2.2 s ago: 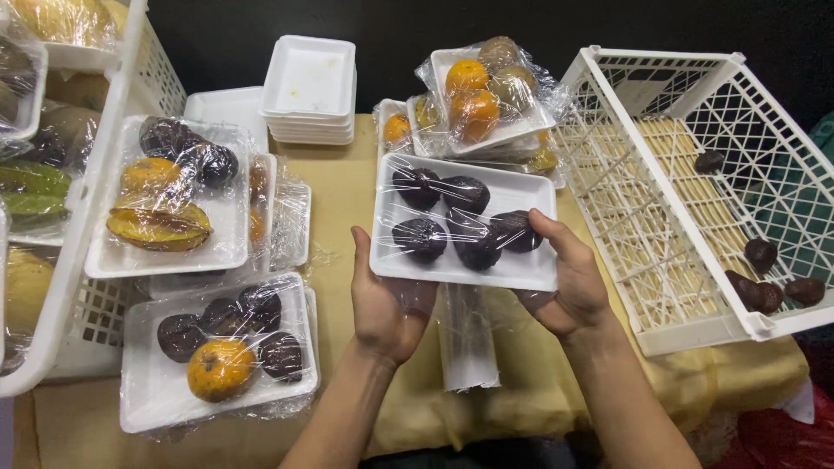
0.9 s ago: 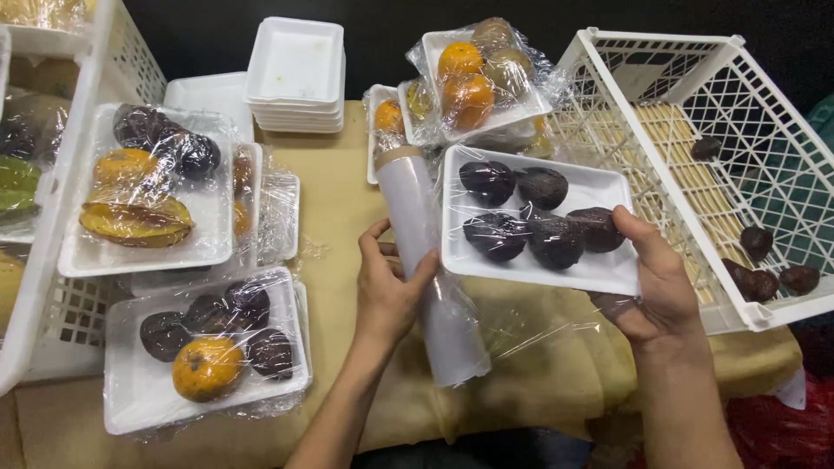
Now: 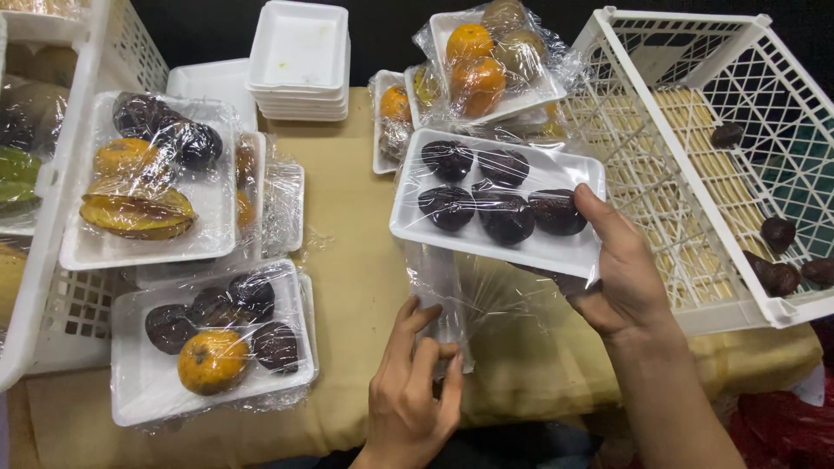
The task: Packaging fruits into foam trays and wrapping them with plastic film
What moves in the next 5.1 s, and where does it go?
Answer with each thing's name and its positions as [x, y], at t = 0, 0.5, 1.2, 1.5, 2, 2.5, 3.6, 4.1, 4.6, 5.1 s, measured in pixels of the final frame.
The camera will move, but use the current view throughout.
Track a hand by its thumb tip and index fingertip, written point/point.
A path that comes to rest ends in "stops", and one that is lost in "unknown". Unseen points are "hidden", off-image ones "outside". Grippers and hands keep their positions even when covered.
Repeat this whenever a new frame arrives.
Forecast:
white foam tray of five dark fruits: [498, 203] [510, 199] [511, 193] [523, 193] stops
roll of plastic cling film: [438, 276] [434, 270] [439, 265] [440, 263] [441, 264] [453, 268] stops
left hand: [452, 352]/[449, 357] [446, 343]/[447, 349] [467, 364]/[458, 343] [461, 360]/[460, 359] [469, 378]/[461, 376] [495, 362]/[491, 347] [484, 347]/[501, 331] [498, 344]/[495, 344] [492, 345]/[510, 327] [497, 338]/[484, 333]
right hand: [578, 191]/[552, 180] [588, 190]/[566, 185] [589, 187]/[567, 180] [603, 184]/[579, 176] [607, 186]/[586, 170] [606, 184]/[585, 170] [609, 185]/[589, 179] [604, 188]/[581, 181] [607, 186]/[585, 186] [606, 185]/[582, 180]

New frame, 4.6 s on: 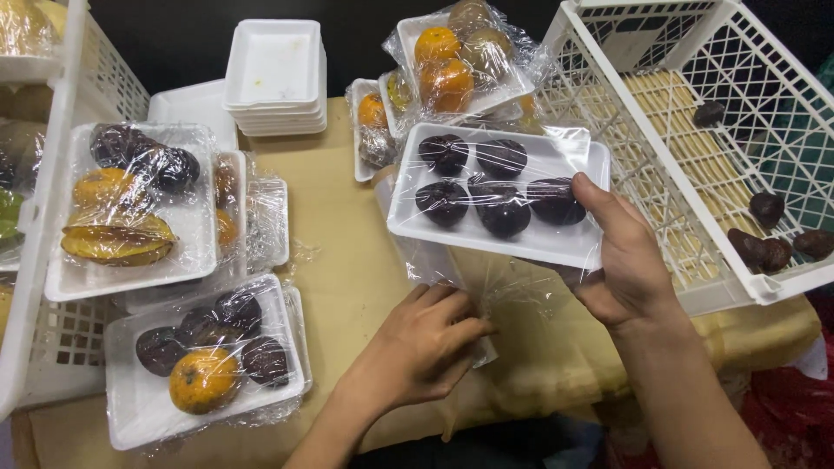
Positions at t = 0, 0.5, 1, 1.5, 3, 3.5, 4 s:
white foam tray of five dark fruits: [499, 195] [498, 195] [499, 196] [502, 193] [488, 183] [481, 189] [490, 184]
roll of plastic cling film: [433, 267] [431, 268] [432, 268] [435, 268] [423, 276] [421, 280] [415, 278]
left hand: [477, 347]/[493, 328] [484, 340]/[470, 336] [499, 327]/[482, 329] [499, 356]/[483, 347] [447, 361]/[449, 373] [464, 384]/[434, 358] [447, 368]/[423, 394]
right hand: [577, 180]/[556, 182] [575, 180]/[553, 176] [576, 180]/[551, 177] [579, 179]/[554, 173] [577, 162]/[550, 157] [568, 168]/[540, 165] [572, 166]/[547, 161]

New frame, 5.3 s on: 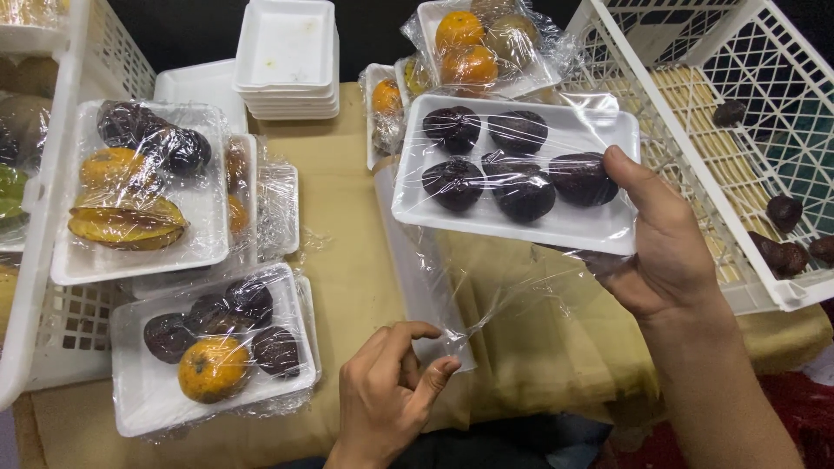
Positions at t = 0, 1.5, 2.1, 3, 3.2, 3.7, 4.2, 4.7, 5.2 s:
white foam tray of five dark fruits: [515, 173] [598, 210] [519, 222] [469, 239] [445, 243] stops
roll of plastic cling film: [424, 270] [413, 260] [348, 229] [317, 209] [309, 204] [329, 211] [314, 211] [303, 209] [308, 201]
left hand: [455, 357]/[436, 340] [413, 312]/[399, 252] [334, 307]/[314, 237] [268, 299]/[257, 210] [274, 293]/[262, 211] [308, 287]/[297, 211] [297, 283]/[282, 208] [299, 273]/[278, 207] [308, 272]/[287, 205]
right hand: [606, 155]/[567, 142] [669, 198]/[649, 157] [574, 208]/[560, 193] [510, 226]/[507, 202] [492, 238]/[508, 210] [381, 356]/[394, 348] [374, 335]/[379, 325] [391, 360]/[388, 371] [420, 323]/[391, 323]

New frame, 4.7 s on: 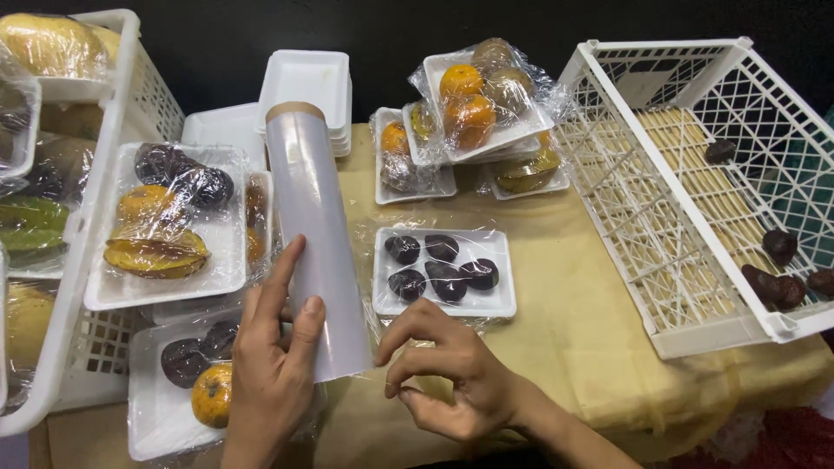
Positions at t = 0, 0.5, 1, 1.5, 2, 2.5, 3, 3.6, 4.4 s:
white foam tray of five dark fruits: [443, 272] [443, 272] [443, 272] [433, 277] [445, 283] [452, 284] [463, 280] [471, 276] [484, 268]
roll of plastic cling film: [318, 242] [324, 235] [428, 238] [472, 265] [490, 281] [532, 274] [578, 272] [592, 275] [595, 273]
left hand: [313, 302]/[296, 240] [322, 301]/[304, 239] [421, 310]/[390, 233] [431, 286]/[419, 233] [436, 301]/[409, 247] [437, 291]/[414, 244] [444, 295]/[422, 245] [442, 297]/[422, 244] [549, 275]/[570, 263]
right hand: [397, 385]/[394, 396] [425, 350]/[397, 350] [430, 238]/[411, 244] [458, 275]/[472, 270] [479, 296]/[486, 287] [525, 270]/[520, 281] [557, 267]/[565, 254] [584, 249]/[597, 215] [595, 246]/[589, 216]

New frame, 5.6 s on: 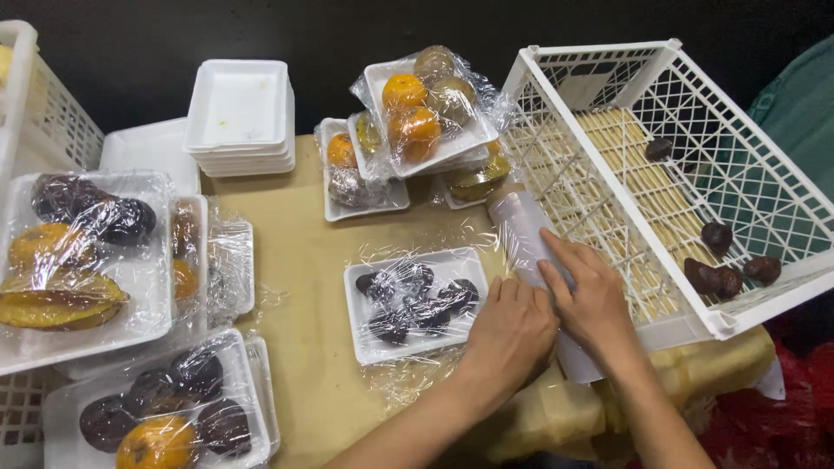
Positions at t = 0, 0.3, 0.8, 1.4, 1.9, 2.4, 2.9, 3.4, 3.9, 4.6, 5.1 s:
white foam tray of five dark fruits: [418, 304] [418, 304] [418, 304] [418, 304] [418, 304] [436, 294] stops
left hand: [543, 308]/[534, 291] [537, 334]/[540, 333] [543, 359]/[539, 352] [528, 386]/[548, 383] [521, 285]/[519, 262] [478, 243]/[483, 239] [506, 240]/[517, 234] [503, 240]/[505, 250] [495, 232]/[494, 241] [506, 247]/[505, 249] [497, 241]/[494, 249]
right hand: [544, 266]/[545, 231] [540, 266]/[542, 233] [543, 265]/[543, 231] [541, 265]/[540, 231] [538, 264]/[539, 231] [539, 263]/[539, 231] [541, 264]/[541, 232] [543, 262]/[541, 231] [540, 264]/[533, 224] [543, 267]/[519, 265] [537, 268]/[518, 264]

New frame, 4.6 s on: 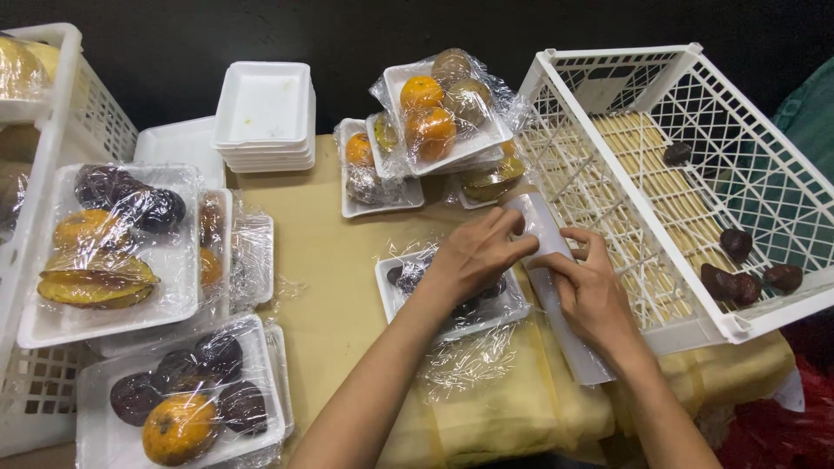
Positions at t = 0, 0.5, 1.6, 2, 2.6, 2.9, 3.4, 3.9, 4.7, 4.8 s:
roll of plastic cling film: [558, 285] [557, 286] [558, 284] [560, 285] [554, 285] [553, 285] [566, 279] [587, 281] stops
left hand: [520, 247]/[519, 249] [512, 242]/[508, 249] [526, 252]/[514, 218] [517, 241]/[510, 224] [508, 225]/[511, 216] [484, 217]/[494, 209] [467, 201]/[462, 202] [457, 227]/[449, 231] [473, 201]/[463, 207] [476, 201]/[465, 209]
right hand: [557, 268]/[533, 265] [551, 269]/[531, 265] [551, 274]/[538, 304] [552, 280]/[554, 317] [538, 280]/[539, 235] [541, 278]/[537, 237] [554, 271]/[552, 237] [495, 267]/[504, 266] [529, 255]/[525, 264] [531, 259]/[527, 269]

